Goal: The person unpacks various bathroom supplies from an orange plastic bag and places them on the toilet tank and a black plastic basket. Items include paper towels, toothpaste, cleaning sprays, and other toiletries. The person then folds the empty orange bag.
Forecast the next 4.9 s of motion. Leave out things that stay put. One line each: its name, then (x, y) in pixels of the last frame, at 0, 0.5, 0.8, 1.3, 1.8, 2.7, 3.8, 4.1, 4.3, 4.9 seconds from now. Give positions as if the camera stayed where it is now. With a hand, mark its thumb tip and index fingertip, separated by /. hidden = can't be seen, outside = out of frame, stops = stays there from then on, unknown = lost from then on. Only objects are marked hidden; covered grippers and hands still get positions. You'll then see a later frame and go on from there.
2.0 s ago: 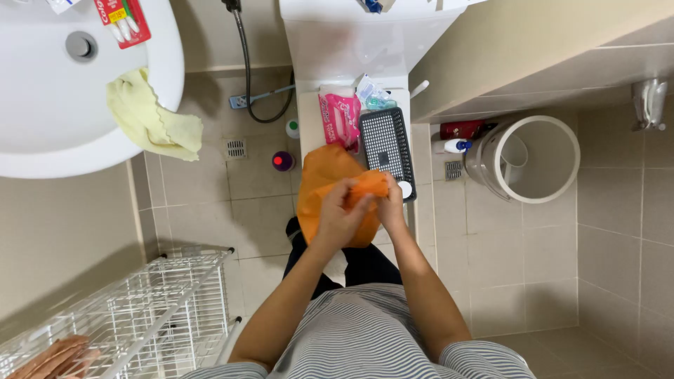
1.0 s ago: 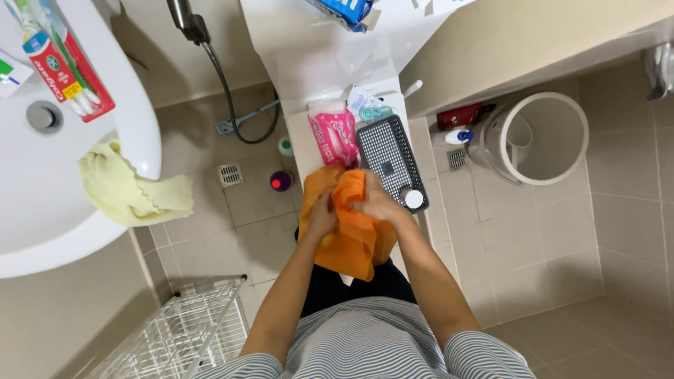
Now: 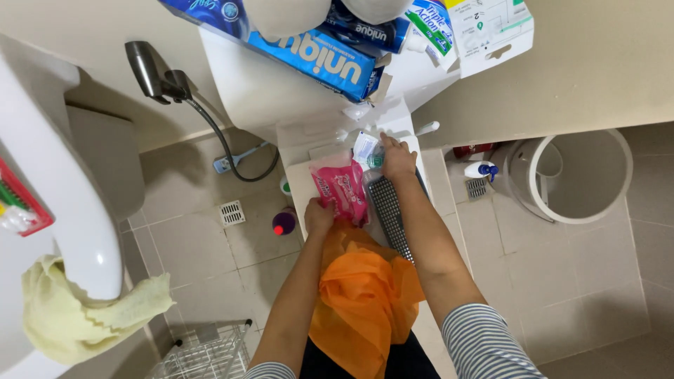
pink paper towel wrapper: (340, 191) (341, 190) (332, 175) (319, 180) (323, 187) (298, 224) outside (2, 329) (41, 296) (41, 296)
clear and teal blister package: (368, 151) (368, 155) (368, 157) (373, 156) (371, 148) (375, 203) (112, 283) (102, 280) (110, 276) (242, 228)
blue disposable razor: hidden hidden hidden (366, 137) (364, 139) (379, 164) hidden hidden hidden (243, 169)
left hand: (333, 201)/(320, 200) (325, 200)/(323, 196) (318, 184)/(314, 181) (297, 183)/(295, 175) (303, 191)/(296, 180) (276, 235)/(262, 211) (34, 347)/outside (30, 368)/(13, 349) outside (249, 266)/(235, 241)
right hand: (385, 167)/(383, 132) (383, 167)/(382, 149) (383, 165)/(383, 149) (380, 157)/(381, 148) (378, 161)/(380, 150) (377, 222)/(382, 190) (133, 292)/(132, 259) (124, 290)/(124, 262) (134, 287)/(134, 259) (266, 237)/(260, 207)

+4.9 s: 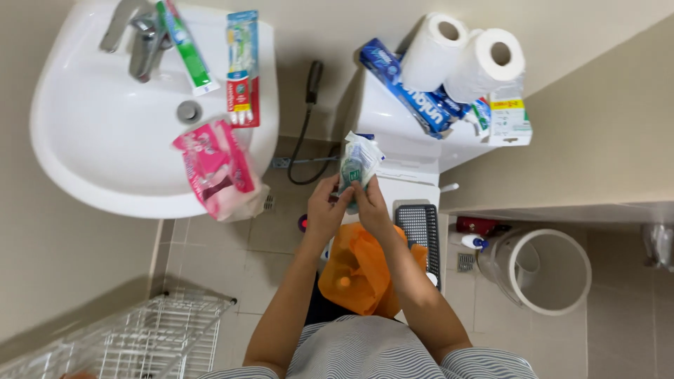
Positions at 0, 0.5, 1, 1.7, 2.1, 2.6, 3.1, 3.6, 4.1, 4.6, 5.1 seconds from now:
clear and teal blister package: (358, 165) (414, 168) (357, 158) (203, 80) (196, 18) (212, 24) (213, 43) (213, 43) (213, 43) (213, 43) hidden
blue disposable razor: (364, 137) (431, 142) (407, 151) (279, 100) (234, 52) (234, 40) (229, 29) (234, 49) (234, 49) hidden hidden
left hand: (350, 190)/(344, 175) (412, 192)/(408, 180) (358, 181)/(354, 169) (205, 100)/(198, 101) (202, 32)/(192, 32) (209, 39)/(179, 8) (230, 68)/(222, 56) (225, 86)/(222, 78) (305, 189)/(300, 189) (352, 251)/(342, 264) (368, 289)/(363, 283)
right hand: (355, 185)/(356, 167) (426, 181)/(418, 171) (396, 172)/(386, 171) (278, 121)/(278, 119) (234, 67)/(240, 65) (232, 57)/(236, 44) (227, 45)/(232, 38) (249, 69)/(240, 55) (328, 192)/(333, 193) (421, 243)/(413, 259) (403, 273)/(403, 265)

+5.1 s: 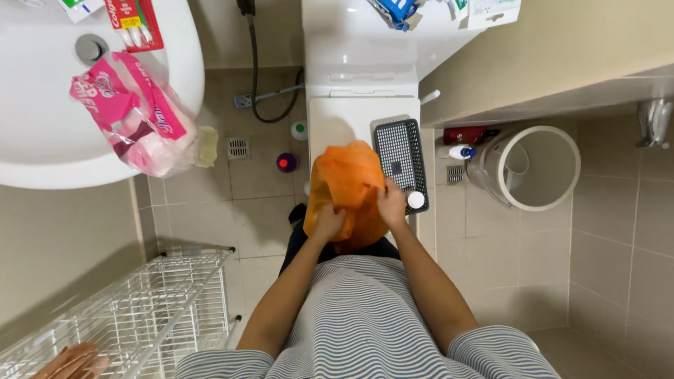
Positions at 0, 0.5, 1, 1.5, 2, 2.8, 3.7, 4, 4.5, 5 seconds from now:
orange plastic bag: (349, 195) (360, 200) (358, 208) (351, 214) (355, 204) (352, 190) (355, 209) (360, 215) (350, 205) (352, 190)
left hand: (349, 210)/(343, 206) (330, 194)/(331, 196) (319, 191)/(320, 184) (318, 190)/(321, 187) (345, 224)/(316, 213) (344, 246)/(336, 245) (329, 258)/(327, 252) (317, 247)/(327, 235) (311, 247)/(327, 236) (315, 228)/(330, 221)
right hand: (381, 187)/(380, 178) (402, 195)/(407, 175) (384, 260)/(377, 247) (363, 227)/(363, 212) (384, 138)/(376, 148) (396, 143)/(408, 122) (403, 223)/(387, 220) (408, 220)/(404, 216) (376, 153)/(380, 169) (378, 104)/(363, 118)

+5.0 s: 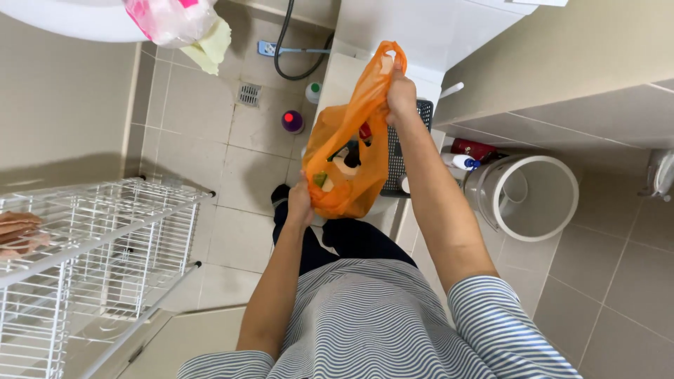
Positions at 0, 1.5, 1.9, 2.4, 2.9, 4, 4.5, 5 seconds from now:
orange plastic bag: (349, 147) (342, 142) (343, 147) (352, 139) (347, 129) (352, 126) (350, 128) (338, 146)
blue pump bottle: hidden hidden hidden hidden (342, 139) (342, 139) (337, 142) (379, 96)
left hand: (302, 172)/(319, 172) (298, 176)/(301, 170) (305, 169)/(317, 166) (315, 157)/(333, 164) (298, 135)/(305, 136) (310, 130)/(313, 132) (301, 128)/(305, 136) (281, 149)/(291, 156)
right hand: (400, 61)/(381, 75) (378, 119)/(386, 100) (399, 113)/(409, 110) (374, 116)/(371, 102) (371, 100)/(387, 87) (355, 113)/(359, 94) (342, 120)/(354, 104) (412, 92)/(433, 74)

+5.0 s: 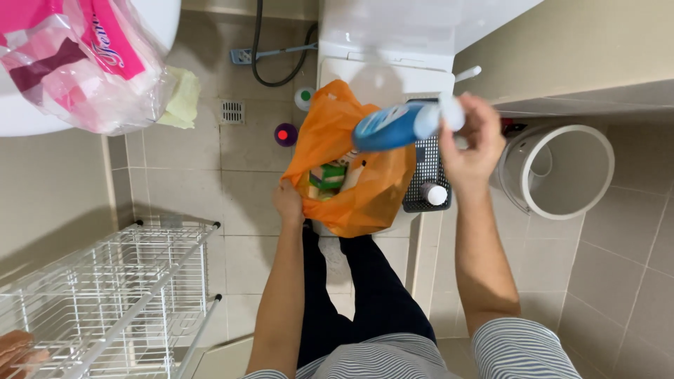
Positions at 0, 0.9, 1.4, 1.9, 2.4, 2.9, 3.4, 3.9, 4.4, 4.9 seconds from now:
orange plastic bag: (348, 163) (351, 163) (362, 160) (361, 161) (356, 167) (354, 167) (351, 165) (354, 166) (352, 164) (345, 159)
blue pump bottle: (398, 125) (404, 67) stops
white bottle with black pump: (361, 180) (361, 180) (361, 180) (358, 181) (358, 202) (378, 202) (378, 201) (376, 202) (364, 74) (361, 70)
left hand: (285, 179)/(296, 183) (292, 180)/(302, 182) (317, 176)/(320, 181) (314, 175)/(319, 176) (295, 182)/(306, 187) (299, 179)/(309, 176) (287, 179)/(299, 175) (294, 185)/(302, 180) (294, 185)/(304, 185) (301, 177)/(308, 170)
right hand: (443, 121)/(469, 96) (417, 64)/(430, 60) (378, 159)/(385, 149) (364, 160)/(372, 151) (366, 212)/(366, 187) (377, 202)/(388, 183) (382, 234)/(408, 210) (398, 206)/(396, 188) (386, 80)/(400, 67) (372, 66)/(394, 40)

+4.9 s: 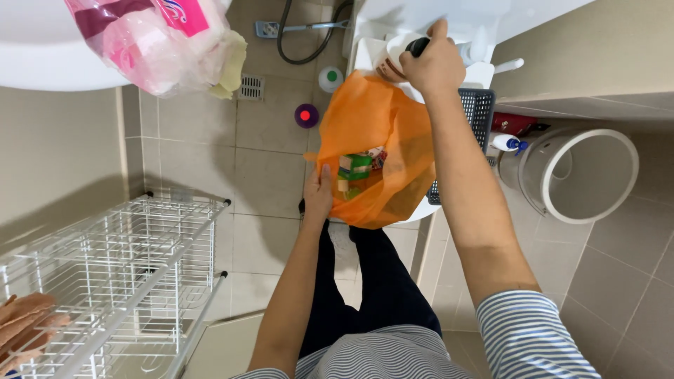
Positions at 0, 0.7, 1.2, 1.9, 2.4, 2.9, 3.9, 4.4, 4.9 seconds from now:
orange plastic bag: (373, 151) (375, 145) (362, 162) (354, 171) (368, 155) (369, 147) (362, 160) stops
small green box: (354, 166) (347, 168) (423, 153) (406, 87) (413, 91) stops
flat white packet: hidden hidden hidden hidden hidden hidden (425, 146) (475, 110) (453, 93)
left hand: (327, 165)/(332, 160) (325, 161)/(322, 146) (307, 184)/(313, 188) (318, 193)/(313, 191) (326, 158)/(320, 151) (322, 143)/(322, 141) (319, 150)/(329, 145) (315, 151)/(324, 147) (309, 151)/(319, 146)
right hand: (410, 54)/(436, 28) (350, 181)/(353, 154) (427, 161)/(439, 136) (407, 112)/(413, 76) (358, 160)/(361, 143) (353, 149)/(369, 127) (444, 160)/(446, 158) (483, 119)/(484, 121) (463, 101)/(460, 100)

